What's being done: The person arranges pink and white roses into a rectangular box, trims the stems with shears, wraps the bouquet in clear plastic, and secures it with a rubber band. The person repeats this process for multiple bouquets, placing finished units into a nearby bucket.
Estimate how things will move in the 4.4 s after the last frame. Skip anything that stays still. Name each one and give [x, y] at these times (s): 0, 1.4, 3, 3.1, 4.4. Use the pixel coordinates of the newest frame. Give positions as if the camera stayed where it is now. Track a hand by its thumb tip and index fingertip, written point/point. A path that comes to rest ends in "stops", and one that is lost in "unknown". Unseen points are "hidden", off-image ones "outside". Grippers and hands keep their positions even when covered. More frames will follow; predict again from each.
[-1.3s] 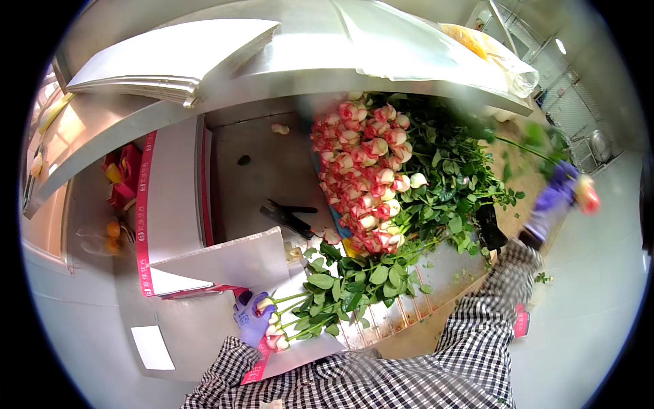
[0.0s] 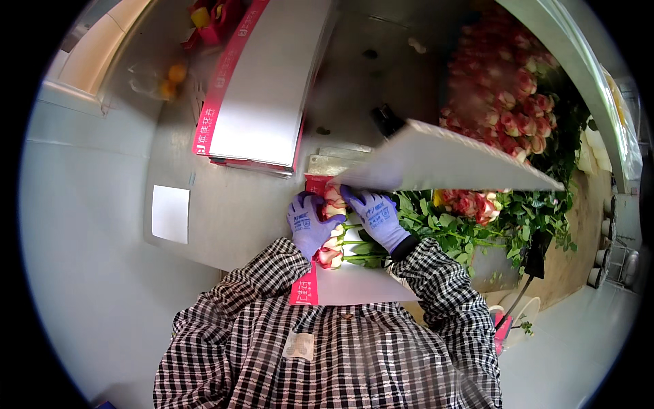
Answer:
left hand: [340, 219]/[320, 202] [315, 258]/[337, 222] [310, 265]/[317, 246] stops
right hand: [360, 214]/[347, 191] [530, 179]/[532, 163] [556, 161]/[570, 142] [556, 151]/[568, 132] [556, 165]/[562, 154]

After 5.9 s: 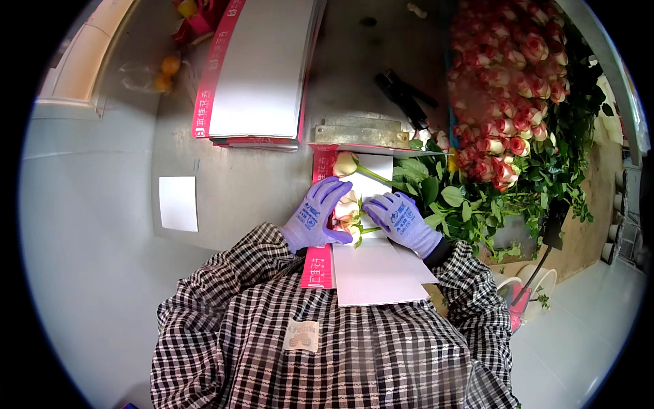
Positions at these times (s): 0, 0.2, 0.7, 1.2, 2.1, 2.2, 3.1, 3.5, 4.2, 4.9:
pair of pink and white roses: [370, 194] [370, 194] [369, 202] [368, 209] stops
pair of pink and white roses: hidden hidden hidden hidden hidden [567, 86] [561, 175] [560, 117] [610, 169] [383, 174]
left hand: [349, 238]/[349, 189] [349, 236]/[356, 199] [348, 214]/[329, 171] [343, 222]/[348, 191] [329, 204]/[332, 192] [325, 203]/[329, 192] [327, 198]/[330, 185] [331, 198]/[332, 186] [337, 194]/[338, 182] [354, 194]/[344, 156]
right hand: [377, 224]/[366, 209] [376, 222]/[364, 208] [395, 203]/[380, 186] [406, 214]/[401, 191] [576, 72]/[582, 64] [583, 101]/[588, 88] [579, 192]/[587, 171] [569, 134]/[573, 122] [616, 194]/[622, 181] [403, 187]/[403, 176]

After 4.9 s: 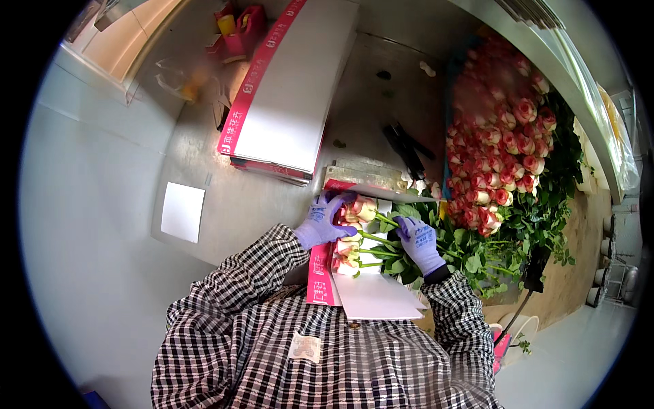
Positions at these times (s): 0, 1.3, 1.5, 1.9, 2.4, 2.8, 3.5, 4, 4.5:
pink and blue cardboard wrapper: [337, 251] [337, 251] [337, 251] [337, 251] [356, 232] [370, 230] [367, 238] [362, 240] [357, 242]
black stapler: [406, 149] [406, 149] [406, 149] [406, 149] [406, 149] [406, 149] [408, 150] [456, 161] [419, 248]
white divider card: [378, 294] [378, 294] [378, 294] [366, 230] [372, 237] hidden hidden hidden hidden
pair of pink and white roses: [380, 217] [367, 211] [373, 211] hidden hidden hidden hidden hidden hidden
left hand: [352, 232]/[348, 197] [351, 234]/[350, 197] [352, 231]/[351, 193] [346, 219]/[351, 193] [353, 245]/[364, 230] [372, 215]/[372, 209] [373, 277]/[374, 237] [370, 280]/[373, 238] [367, 278]/[370, 236]
right hand: [397, 230]/[398, 220] [383, 230]/[373, 201] [408, 326]/[388, 282] [383, 209]/[393, 221] [389, 212]/[381, 192] [371, 280]/[359, 252] [407, 176]/[413, 168] [445, 179]/[440, 174] [441, 260]/[433, 236]

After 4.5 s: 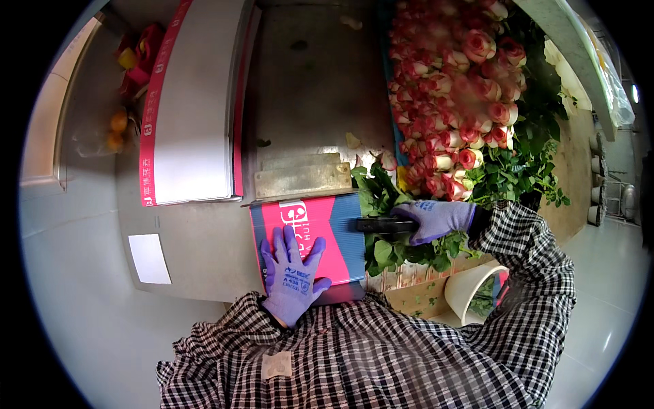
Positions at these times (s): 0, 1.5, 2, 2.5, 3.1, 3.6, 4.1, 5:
pink and blue cardboard wrapper: [309, 245] [266, 292] [407, 316] [421, 289] [456, 258] [451, 254] [459, 261] [477, 253]
bouquet of roses: [393, 230] [314, 340] [534, 337] [528, 293] [522, 259] [519, 251] [523, 262] [536, 263]
black stapler: [386, 226] [267, 295] hidden hidden [489, 224] [462, 217] [490, 238] [499, 223]
left hand: [329, 281]/[319, 238] [279, 232]/[285, 225] [290, 334]/[300, 301] [345, 302]/[345, 280] [442, 219]/[433, 205] [443, 221]/[436, 217] [448, 228]/[441, 224] [455, 255]/[457, 226]
right hand: [409, 241]/[396, 214] [252, 310]/[273, 289] [383, 260]/[384, 252] [448, 295]/[460, 279] [503, 239]/[505, 213] [485, 209]/[462, 196] [507, 217]/[497, 207] [510, 250]/[499, 236]

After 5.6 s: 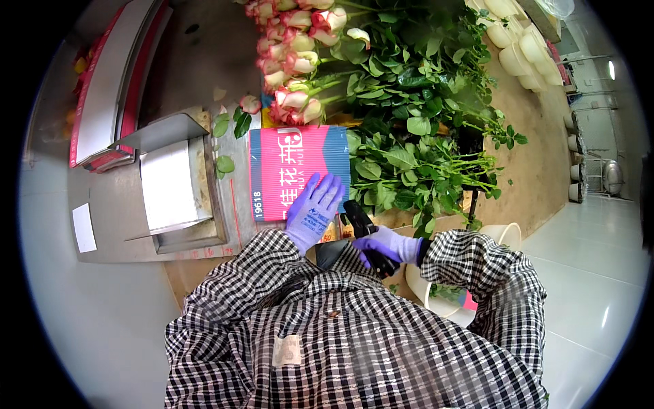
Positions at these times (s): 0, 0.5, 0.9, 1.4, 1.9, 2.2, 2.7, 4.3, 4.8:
pink and blue cardboard wrapper: [299, 174] [303, 166] [304, 176] [300, 198] [308, 178] [323, 190] [371, 168] [288, 172] [276, 164]
bouquet of roses: [399, 174] [411, 163] [410, 165] [459, 173] [405, 183] [424, 189] [435, 173] [376, 159] [364, 157]
black stapler: [369, 238] [378, 241] [374, 238] [198, 70] [221, 75] stops
left hand: [334, 213]/[343, 189] [333, 201]/[337, 203] [338, 230]/[344, 236] [317, 211]/[309, 181] [297, 198]/[297, 163] [404, 188]/[410, 152] [453, 175]/[444, 168] [436, 164]/[434, 162] [451, 168]/[450, 167]
right hand: [354, 242]/[357, 248] [366, 255]/[361, 244] [360, 259]/[357, 246] [190, 86]/[218, 60] [287, 219]/[280, 201] [458, 248]/[449, 243] [462, 176]/[447, 169] unknown

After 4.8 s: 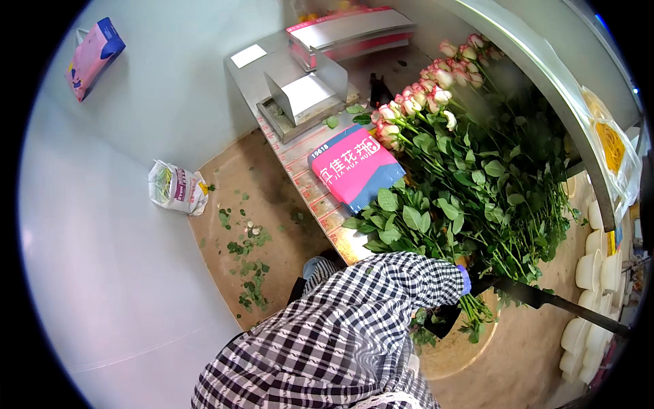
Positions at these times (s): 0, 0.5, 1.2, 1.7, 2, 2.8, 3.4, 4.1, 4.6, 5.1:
pink and blue cardboard wrapper: [357, 168] [353, 178] [360, 158] [329, 153] [324, 159] [331, 154] [474, 195] [478, 193] [476, 177] [498, 202]
bouquet of roses: [409, 225] [409, 233] [409, 216] [380, 215] [375, 215] [382, 215] [476, 263] [486, 259] [473, 251] [489, 270]
yellow rubber band: hidden hidden hidden hidden hidden [616, 136] [544, 292] [498, 269] [511, 279] [497, 280]
left hand: [459, 296]/[459, 295] [450, 306]/[451, 305] [439, 280]/[448, 268] [411, 279]/[412, 278] [415, 285]/[415, 286] [416, 282]/[417, 280] [465, 301]/[491, 287] [486, 284]/[515, 264] [457, 287]/[490, 275] [475, 289]/[535, 250]

